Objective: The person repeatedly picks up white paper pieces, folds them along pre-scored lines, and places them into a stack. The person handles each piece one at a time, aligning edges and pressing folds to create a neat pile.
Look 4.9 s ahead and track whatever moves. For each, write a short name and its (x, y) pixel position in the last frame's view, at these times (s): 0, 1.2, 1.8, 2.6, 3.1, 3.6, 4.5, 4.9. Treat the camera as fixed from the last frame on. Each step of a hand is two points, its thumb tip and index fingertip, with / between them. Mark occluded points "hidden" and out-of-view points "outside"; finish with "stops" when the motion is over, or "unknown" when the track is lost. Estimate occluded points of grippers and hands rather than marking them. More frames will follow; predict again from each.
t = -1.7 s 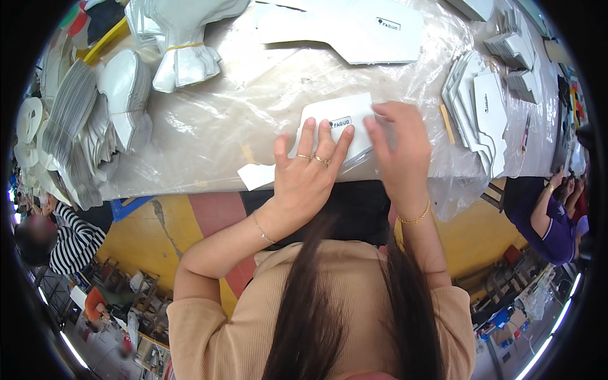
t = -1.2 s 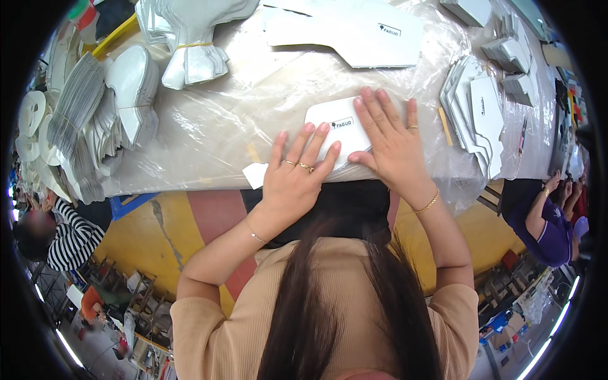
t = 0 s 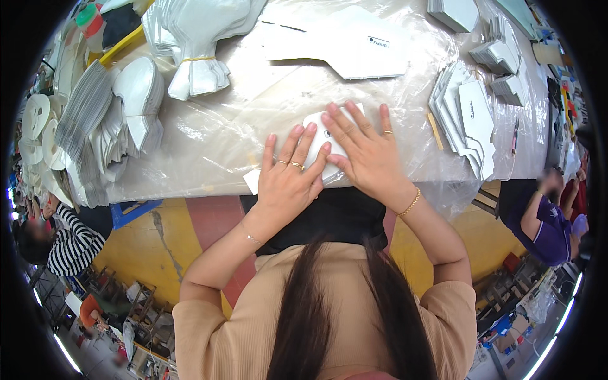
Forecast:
white shoe panel with FAGUO logo: (328, 147) (326, 149) (468, 133) stops
white shoe panel with FAGUO logo: (353, 47) (353, 47) (353, 47) (335, 89) (329, 114) (341, 141) (329, 136) (321, 131)
left hand: (315, 174)/(326, 146) (318, 166)/(308, 126) (287, 80)/(273, 50) (266, 110)/(258, 98) (317, 128)/(306, 86) (320, 134)/(294, 76) (341, 177)/(331, 159) (321, 170)/(319, 157)
right hand: (328, 157)/(325, 117) (354, 147)/(365, 133) (499, 158)/(514, 154) (380, 92)/(393, 73) (364, 113)/(376, 108) (385, 142)/(386, 125) (353, 168)/(345, 152) (346, 168)/(343, 154)

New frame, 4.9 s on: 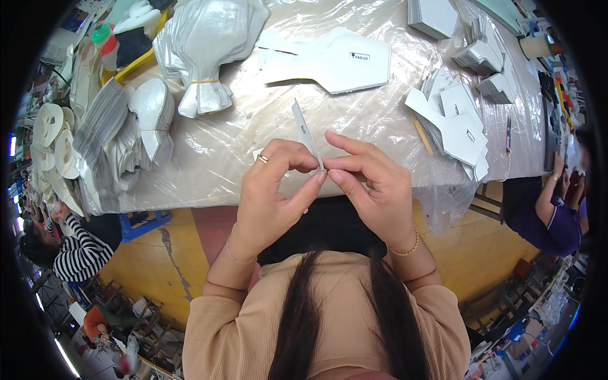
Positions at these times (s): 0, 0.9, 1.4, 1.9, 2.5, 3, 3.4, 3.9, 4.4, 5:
white shoe panel with FAGUO logo: (309, 141) (304, 139) (313, 134) (316, 133) (314, 133) (318, 152) (328, 142) (327, 151) (329, 158) (347, 152)
left hand: (313, 177)/(310, 164) (310, 171)/(314, 165) (325, 171)/(325, 164) (324, 168)/(325, 163) (338, 174)/(325, 163) (316, 168)/(307, 168) (336, 175)/(324, 173) (320, 166)/(308, 170) (321, 142)/(317, 151) (350, 148)/(347, 153)
right hand: (333, 173)/(330, 160) (327, 170)/(326, 159) (343, 163)/(344, 159) (341, 161)/(339, 149) (341, 164)/(340, 160) (339, 150)/(339, 150) (332, 164)/(345, 151) (354, 129)/(360, 136) (352, 137)/(361, 143) (352, 144)/(362, 144)

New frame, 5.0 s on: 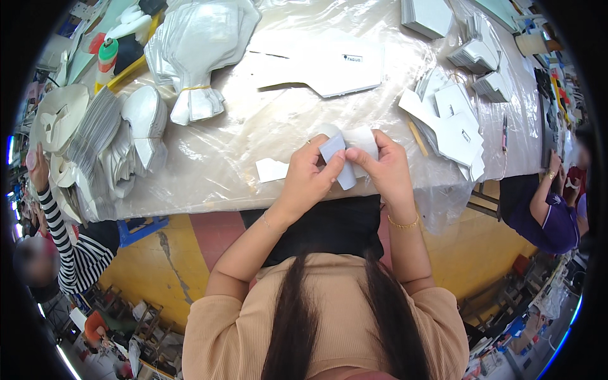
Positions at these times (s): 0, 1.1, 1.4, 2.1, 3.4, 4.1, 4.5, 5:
left hand: (343, 152)/(340, 156) (322, 157)/(312, 139) (304, 179)/(296, 157) (323, 127)/(318, 116) (327, 128)/(314, 129) (336, 218)/(342, 175) (336, 218)/(339, 174) (351, 199)/(353, 154)
right hand: (346, 148)/(356, 147) (364, 139)/(368, 134) (361, 138)/(369, 141) (363, 160)/(370, 154) (359, 183)/(367, 173) (376, 142)/(382, 141) stops

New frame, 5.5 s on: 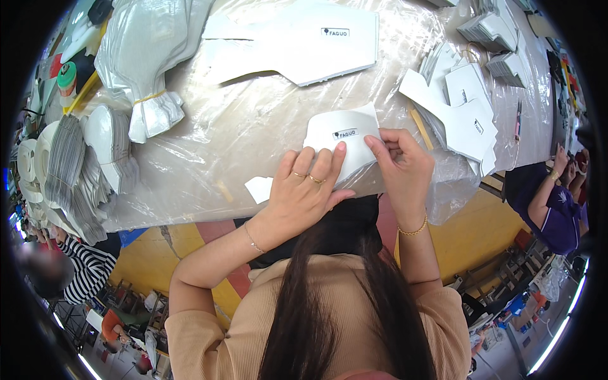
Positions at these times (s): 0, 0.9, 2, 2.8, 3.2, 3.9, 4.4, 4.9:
white shoe panel with FAGUO logo: (333, 145) (334, 144) (337, 142) (331, 139) (333, 146) (323, 151) (472, 118) (472, 118)
white shoe panel with FAGUO logo: (308, 47) (308, 47) (308, 47) (308, 47) (308, 47) (308, 47) (325, 50) (296, 160)
left hand: (344, 194)/(342, 148) (350, 191)/(344, 146) (354, 186)/(351, 142) (345, 187)/(342, 139) (336, 194)/(320, 144) (309, 72)/(274, 33) (316, 55)/(298, 33) (299, 170)/(282, 147)
right hand: (369, 139)/(377, 134) (370, 133)/(381, 131) (364, 131)/(384, 111) (335, 155)/(345, 112) (341, 157)/(366, 103) (361, 155)/(376, 141) (487, 144)/(512, 134) (346, 144)/(335, 136)

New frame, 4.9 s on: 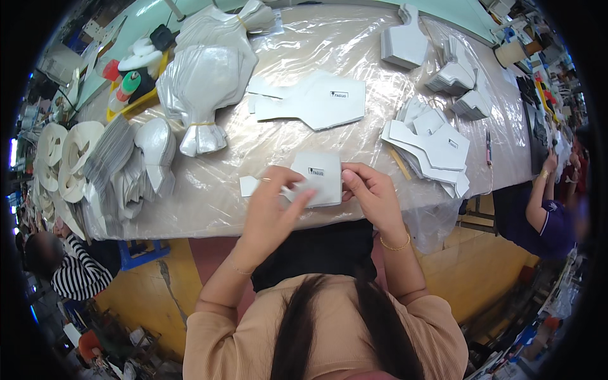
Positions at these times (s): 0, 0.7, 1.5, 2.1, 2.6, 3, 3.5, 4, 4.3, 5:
white shoe panel with FAGUO logo: (309, 180) (312, 168) (305, 175) (316, 172) (319, 176) (311, 175) (315, 191) (316, 190) (313, 180) (329, 175)
left hand: (310, 190)/(299, 173) (341, 202)/(331, 188) (317, 199)/(313, 195) (329, 193)/(327, 192) (328, 210)/(321, 202) (336, 218)/(309, 214) (311, 198)/(320, 191) (292, 199)/(298, 189) (291, 196)/(295, 184) (306, 197)/(291, 187)
right hand: (343, 172)/(336, 169) (344, 188)/(345, 187) (320, 199)/(323, 196) (336, 189)/(343, 186) (330, 201)/(345, 201) (321, 204)/(336, 202) (331, 185)/(328, 191) (353, 170)/(365, 180) (370, 152)/(381, 160) (359, 166)/(362, 163)

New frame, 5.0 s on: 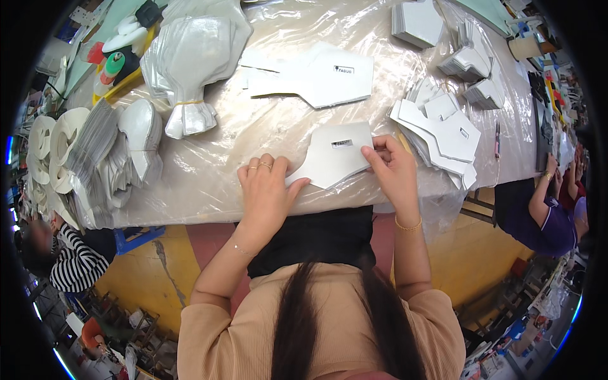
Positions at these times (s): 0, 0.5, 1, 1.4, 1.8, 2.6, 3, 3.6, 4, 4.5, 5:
white shoe panel with FAGUO logo: (330, 158) (325, 162) (325, 160) (325, 160) (325, 159) (322, 158) (331, 161) (326, 157) (321, 161) (430, 152) (455, 137)
white shoe panel with FAGUO logo: (321, 79) (321, 79) (321, 79) (321, 79) (321, 79) (321, 79) (321, 79) (321, 79) (321, 79) (324, 80) (321, 65)
left hand: (304, 180)/(287, 169) (316, 196)/(313, 169) (331, 201)/(328, 162) (331, 203)/(328, 165) (338, 201)/(333, 161) (339, 199)/(335, 156) (342, 195)/(323, 150) (326, 181)/(315, 145) (314, 129)/(302, 97) (318, 95)/(300, 68) (297, 76)/(292, 69)
right hand: (362, 149)/(365, 146) (354, 148)/(360, 147) (354, 150)/(361, 148) (353, 150)/(361, 147) (352, 150)/(360, 147) (318, 186)/(324, 137) (337, 154)/(351, 118) (335, 165)/(341, 131) (336, 163)/(359, 137) (463, 160)/(472, 149) (409, 151)/(418, 133)

